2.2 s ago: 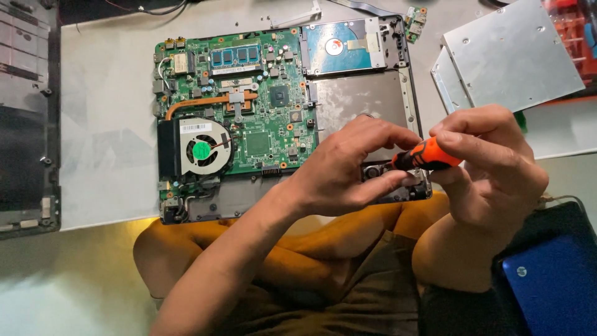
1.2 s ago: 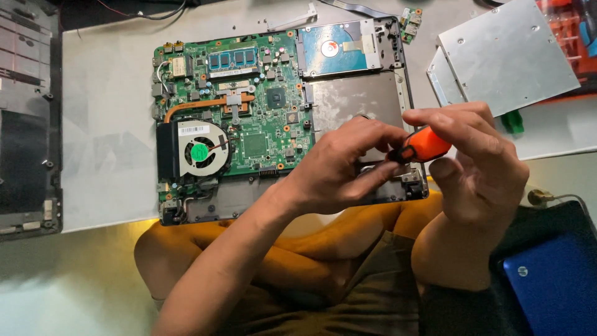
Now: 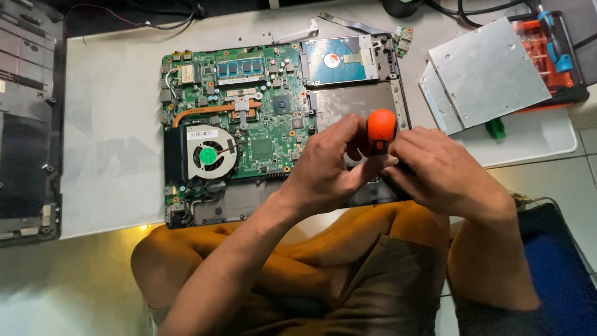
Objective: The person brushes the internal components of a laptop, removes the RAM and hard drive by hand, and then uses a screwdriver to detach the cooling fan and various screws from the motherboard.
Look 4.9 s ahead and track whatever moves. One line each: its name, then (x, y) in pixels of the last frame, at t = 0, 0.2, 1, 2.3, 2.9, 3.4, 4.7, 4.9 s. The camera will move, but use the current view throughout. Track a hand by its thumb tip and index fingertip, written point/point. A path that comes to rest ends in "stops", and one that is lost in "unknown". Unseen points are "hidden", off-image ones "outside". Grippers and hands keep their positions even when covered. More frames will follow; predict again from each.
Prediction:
orange and black screwdriver: (381, 131) (372, 126) (328, 159) (324, 184) (325, 188) (324, 195) stops
left hand: (388, 162)/(371, 144) (389, 159)/(369, 139) (354, 183)/(341, 162) (346, 197)/(334, 175) stops
right hand: (386, 173)/(393, 163) (386, 174)/(390, 162) (452, 111)/(451, 106) (422, 31)/(432, 20) (434, 32)/(425, 25) (449, 12)/outside outside outside

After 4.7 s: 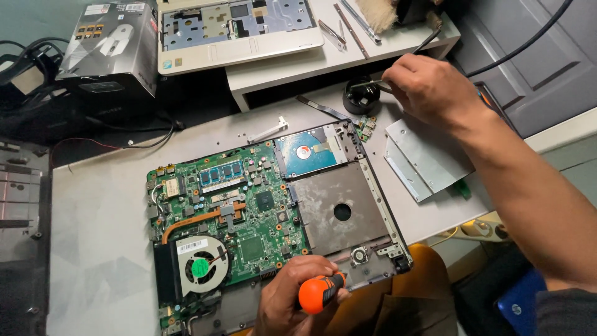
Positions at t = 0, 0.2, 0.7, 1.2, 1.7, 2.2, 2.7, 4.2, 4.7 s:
orange and black screwdriver: (321, 291) (320, 291) (320, 286) (306, 265) (368, 256) (404, 205) (390, 222) (387, 267) (379, 252)
green RAM stick: (370, 83) (381, 65) (365, 93) (369, 101) (369, 101) (369, 101) hidden hidden hidden
left hand: (344, 291)/(325, 273) (342, 289)/(324, 272) (344, 288)/(326, 270) (334, 275)/(318, 257) (359, 278)/(357, 258) (372, 297)/(355, 269) (375, 300)/(359, 274) (321, 254)/(320, 238) (366, 273)/(371, 254)
right hand: (397, 87)/(393, 82) (408, 70)/(408, 65) (391, 104)/(388, 97) (400, 183)/(399, 171) (382, 279)/(366, 241) (418, 213)/(407, 172) (390, 238)/(401, 193) (386, 288)/(387, 247) (387, 285)/(380, 254)

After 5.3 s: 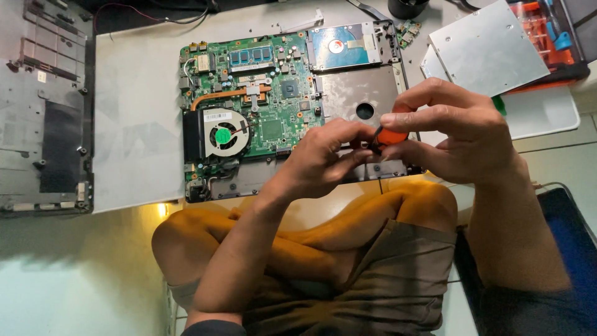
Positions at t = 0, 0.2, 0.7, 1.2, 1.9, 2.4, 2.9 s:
left hand: (372, 158)/(378, 141) (373, 158)/(377, 142) (373, 159)/(377, 143) (375, 160)/(378, 140) (369, 154)/(383, 136) (374, 158)/(367, 142) (371, 161)/(386, 131)
right hand: (386, 156)/(385, 121) (386, 155)/(386, 120) (389, 155)/(385, 125) (401, 147)/(391, 130) (396, 158)/(399, 117) (392, 148)/(391, 127) (391, 149)/(394, 129)

